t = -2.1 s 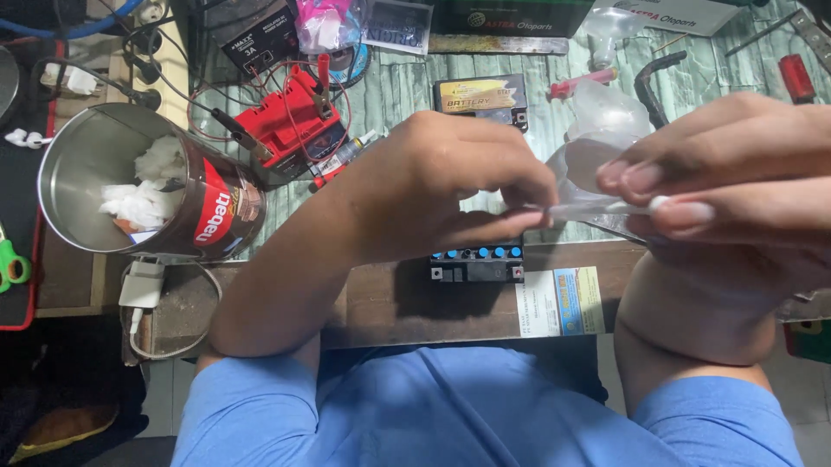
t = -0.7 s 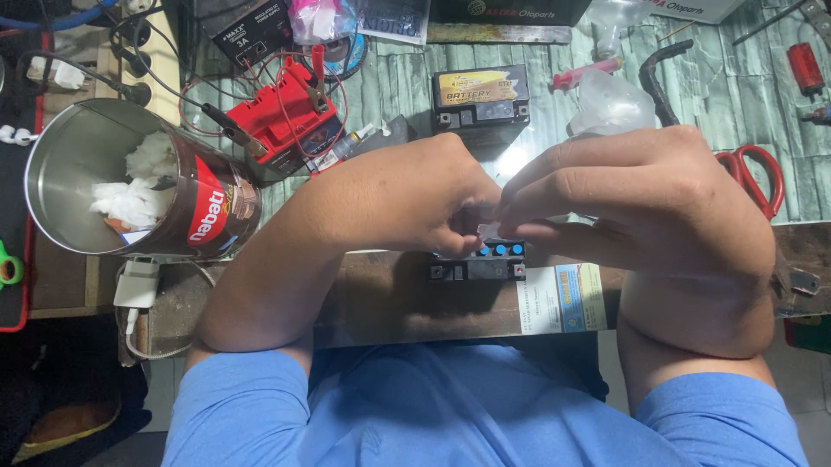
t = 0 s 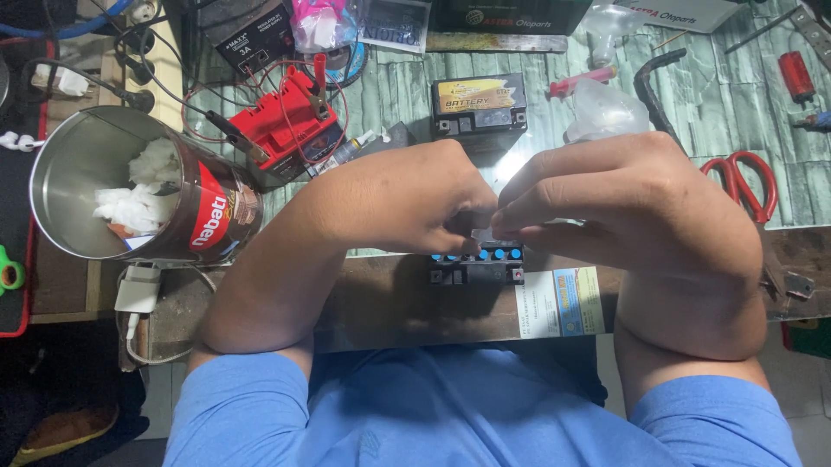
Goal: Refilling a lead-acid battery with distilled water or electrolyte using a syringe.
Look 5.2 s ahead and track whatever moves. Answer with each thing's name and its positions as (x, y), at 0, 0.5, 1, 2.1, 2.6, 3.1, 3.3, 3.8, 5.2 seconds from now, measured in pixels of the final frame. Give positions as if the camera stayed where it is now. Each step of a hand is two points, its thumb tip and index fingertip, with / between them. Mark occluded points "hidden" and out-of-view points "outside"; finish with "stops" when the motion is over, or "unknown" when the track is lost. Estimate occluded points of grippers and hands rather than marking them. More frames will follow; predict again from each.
clear plastic syringe with white plunger: (482, 233) (479, 233) (477, 234) (489, 222) (564, 169) (587, 138) (587, 130) (588, 128) (591, 137)
left hand: (473, 244)/(455, 238) (479, 246)/(463, 239) (469, 242)/(454, 237) (481, 232)/(469, 229) (571, 165)/(574, 154) (600, 163)/(614, 117) (598, 155)/(605, 116) (593, 151)/(587, 142) (590, 155)/(580, 147)
right hand: (504, 240)/(509, 232) (501, 242)/(504, 233) (506, 242)/(502, 231) (506, 232)/(502, 219) (570, 181)/(602, 170) (583, 139)/(609, 114) (581, 128)/(611, 109) (580, 111)/(617, 103) (595, 105)/(643, 109)

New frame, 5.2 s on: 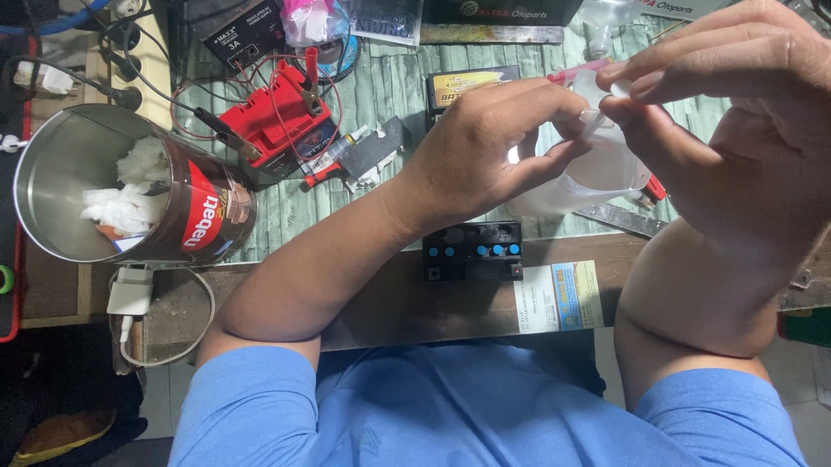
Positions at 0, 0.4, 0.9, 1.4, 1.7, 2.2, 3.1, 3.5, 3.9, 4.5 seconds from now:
clear plastic syringe with white plunger: (591, 126) (590, 129) (590, 130) (591, 131) (591, 131) (577, 125) (575, 199) (519, 222) (504, 226) (492, 229)
left hand: (589, 144)/(579, 136) (590, 148)/(576, 135) (589, 149)/(572, 137) (587, 152)/(571, 140) (586, 152)/(569, 142) (581, 154)/(576, 127) (523, 223)/(517, 210) (490, 243)/(494, 230) (485, 242)/(487, 234) (470, 236)/(479, 230)
right hand: (595, 92)/(644, 96) (599, 91)/(653, 98) (603, 91)/(653, 102) (604, 94)/(652, 104) (615, 95)/(662, 93) (568, 157)/(585, 80) (647, 198)/(642, 186) (555, 205)/(552, 209) (520, 228)/(527, 221) (522, 235)/(520, 225)

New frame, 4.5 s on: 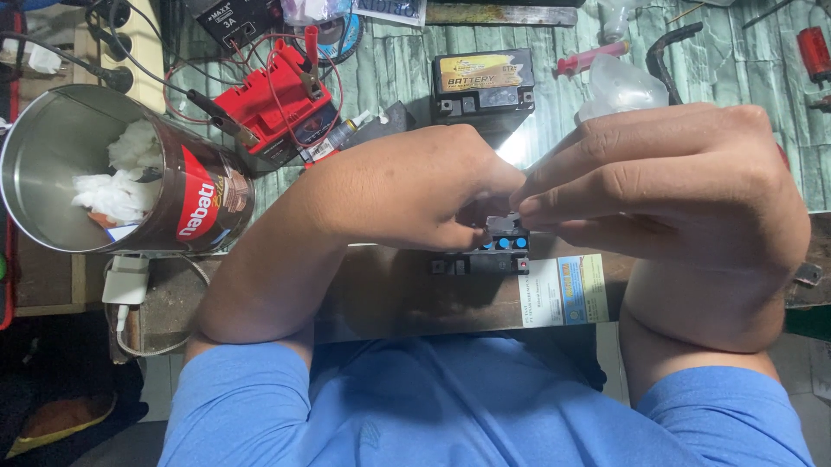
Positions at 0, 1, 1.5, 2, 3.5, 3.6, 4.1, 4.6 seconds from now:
clear plastic syringe with white plunger: (501, 224) (500, 223) (498, 222) (497, 224) (598, 169) (612, 165) (605, 152) (610, 115)
left hand: (477, 230)/(486, 224) (475, 233)/(482, 220) (481, 230)/(484, 224) (473, 226)/(476, 223) (583, 173)/(581, 160) (599, 161)/(601, 148) (618, 169)/(624, 145) (613, 142)/(600, 131)
right hand: (536, 234)/(534, 222) (533, 239)/(530, 222) (529, 241)/(530, 222) (526, 242)/(522, 226) (629, 193)/(630, 167) (631, 198)/(643, 170) (614, 178)/(614, 143) (616, 117)/(623, 106)

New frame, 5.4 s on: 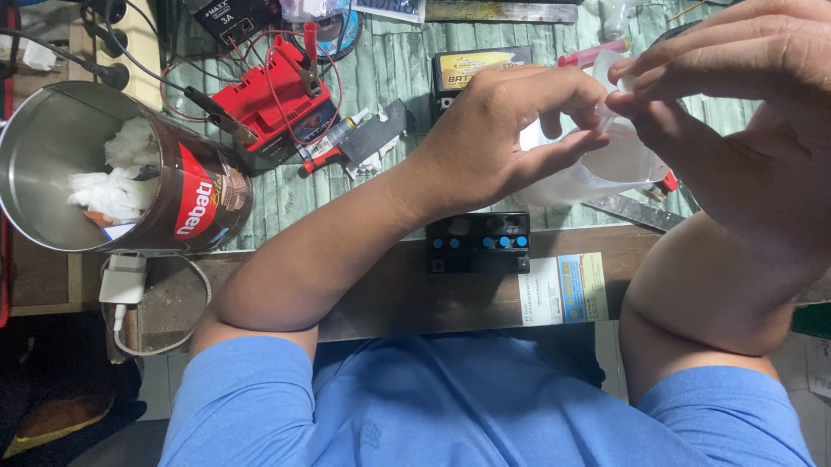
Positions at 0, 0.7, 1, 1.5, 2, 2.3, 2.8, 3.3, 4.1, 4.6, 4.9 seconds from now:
clear plastic syringe with white plunger: (608, 114) (607, 117) (609, 120) (606, 121) (616, 160) (653, 193) (526, 207) (512, 209) (503, 211) (497, 228) (493, 237)
left hand: (608, 135)/(596, 133) (607, 141)/(591, 132) (607, 144)/(594, 130) (606, 143)/(594, 125) (609, 131)/(611, 120) (599, 170)/(602, 153) (494, 231)/(499, 216) (482, 231)/(486, 217) (484, 224)/(491, 219) (479, 234)/(485, 230) (473, 235)/(491, 238)
right hand: (614, 99)/(632, 91) (621, 99)/(645, 91) (630, 94)/(644, 100) (624, 97)/(639, 99) (640, 213)/(646, 197) (744, 264)/(753, 275) (554, 196)/(559, 186) (534, 207)/(538, 191) (542, 212)/(539, 203) (533, 249)/(538, 234) (538, 247)/(531, 258)

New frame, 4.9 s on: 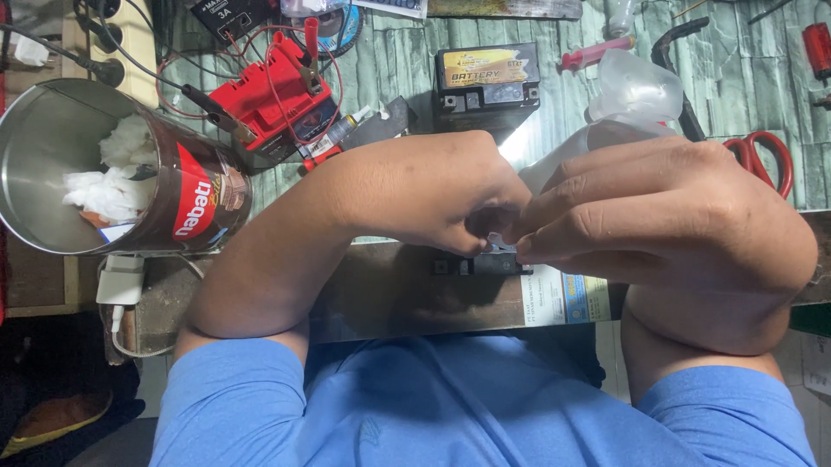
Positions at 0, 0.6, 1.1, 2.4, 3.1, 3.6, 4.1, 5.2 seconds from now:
clear plastic syringe with white plunger: (499, 243) (501, 243) (502, 236) (497, 233) (496, 231) (545, 228) (643, 163) (628, 141)
left hand: (477, 239)/(496, 242) (474, 241)/(492, 243) (475, 237)/(495, 236) (481, 240)/(491, 231) (481, 236)/(478, 225) (525, 229)/(525, 224) (633, 171)/(646, 147) (615, 157)/(632, 137)
right hand: (549, 257)/(539, 267) (548, 265)/(537, 265) (538, 259)/(541, 248) (521, 252)/(525, 232) (517, 252)/(516, 232) (578, 217)/(567, 232) (646, 189)/(662, 173) (653, 170)/(654, 125)

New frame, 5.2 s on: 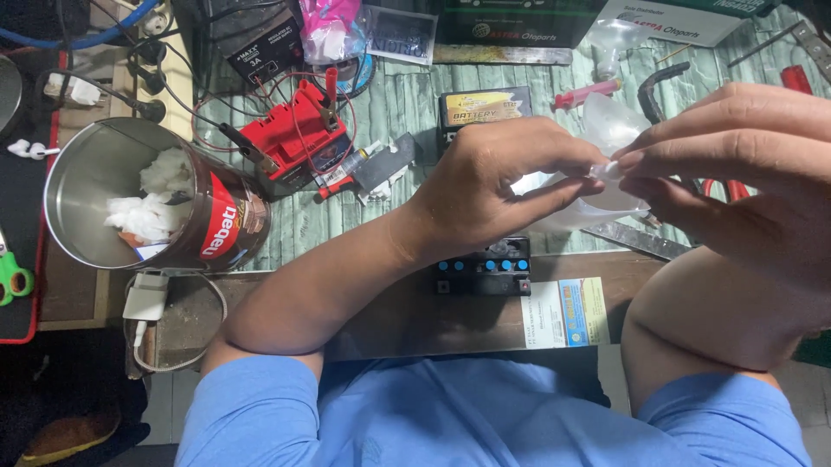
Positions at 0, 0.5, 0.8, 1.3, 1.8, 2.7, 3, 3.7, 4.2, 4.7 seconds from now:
clear plastic syringe with white plunger: (602, 173) (602, 179) (596, 181) (590, 184) (580, 179) (632, 137) (643, 146) (629, 139) (630, 138) (625, 145)
left hand: (593, 187)/(603, 169) (591, 191)/(605, 171) (592, 193)/(600, 175) (591, 201)/(605, 175) (586, 196)/(594, 165) (638, 166)/(636, 138) (633, 173)/(633, 155) (624, 169)/(628, 145) (615, 165)/(620, 151) (615, 173)/(612, 157)
right hand: (627, 198)/(623, 159) (625, 212)/(613, 163) (625, 214)/(602, 169) (628, 227)/(602, 173) (604, 231)/(593, 168) (620, 141)/(639, 119) (654, 138)/(670, 125) (635, 136)/(648, 118) (643, 133)/(652, 117) (629, 151)/(643, 121)

